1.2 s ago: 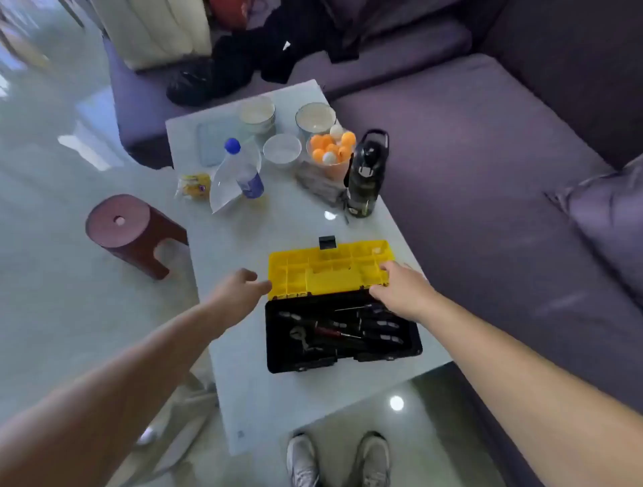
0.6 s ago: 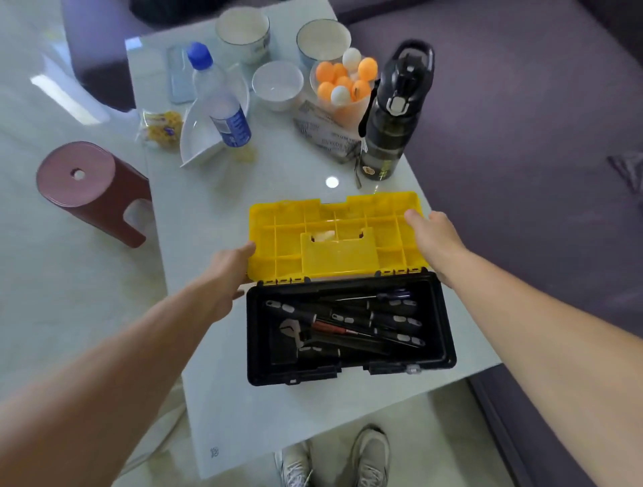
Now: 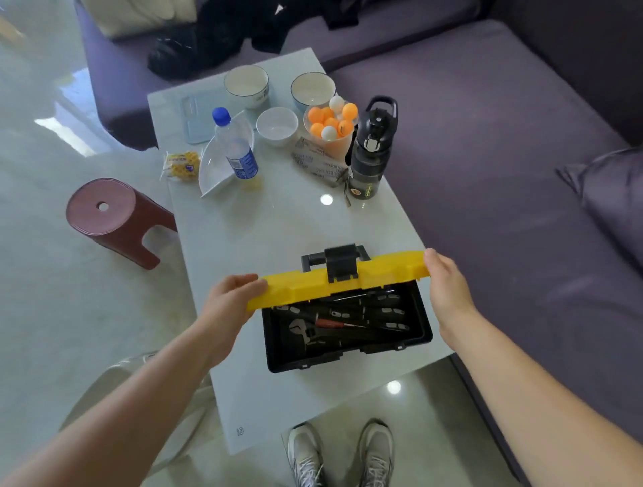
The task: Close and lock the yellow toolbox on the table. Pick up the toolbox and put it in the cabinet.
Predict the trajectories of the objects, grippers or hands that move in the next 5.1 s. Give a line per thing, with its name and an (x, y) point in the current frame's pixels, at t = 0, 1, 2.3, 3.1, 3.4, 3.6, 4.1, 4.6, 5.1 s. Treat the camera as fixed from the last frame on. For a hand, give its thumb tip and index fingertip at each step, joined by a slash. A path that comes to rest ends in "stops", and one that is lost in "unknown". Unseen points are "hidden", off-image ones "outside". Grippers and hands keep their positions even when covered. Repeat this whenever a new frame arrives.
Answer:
yellow and black toolbox: (346, 309) (347, 313) (364, 347) hidden hidden hidden hidden hidden hidden
left hand: (265, 283)/(262, 279) (319, 349)/(314, 272) (388, 327)/(378, 332) unknown
right hand: (430, 249)/(425, 249) (407, 333)/(413, 343) (379, 369)/(398, 353) unknown

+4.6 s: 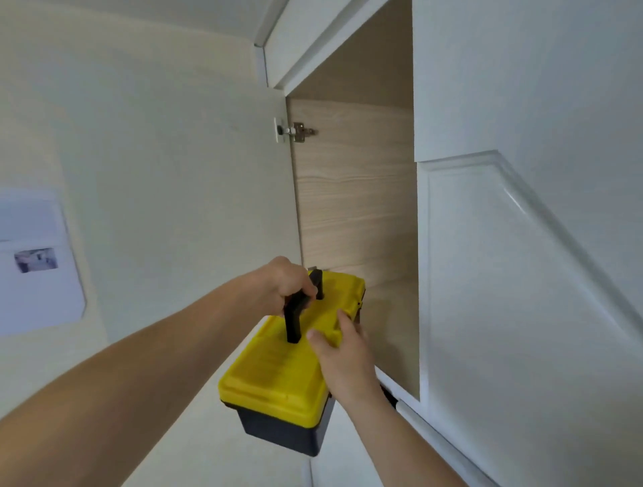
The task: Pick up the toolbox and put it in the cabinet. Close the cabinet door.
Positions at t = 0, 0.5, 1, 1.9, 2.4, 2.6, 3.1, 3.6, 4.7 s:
yellow and black toolbox: (293, 356) (348, 291) (388, 286) (394, 280) (357, 283) (357, 283) (357, 283) (357, 283) hidden
white cabinet door: (186, 201) (186, 201) (186, 201) (186, 201) (186, 201) (186, 201) (166, 224) (190, 227) (339, 209)
left hand: (312, 298)/(311, 293) (373, 260)/(371, 259) (405, 252)/(400, 258) (368, 288)/(382, 265) (268, 256)/(268, 225) (162, 231)/(160, 205) (108, 268)/(102, 242) (212, 294)/(193, 250) (407, 317)/(396, 255)
right hand: (311, 325)/(340, 303) (353, 281)/(377, 275) (367, 291)/(396, 273) (397, 289)/(402, 271) (342, 280)/(351, 258) (268, 264)/(270, 241) (144, 250)/(134, 222) (154, 229)/(133, 203) (406, 214)/(393, 193)

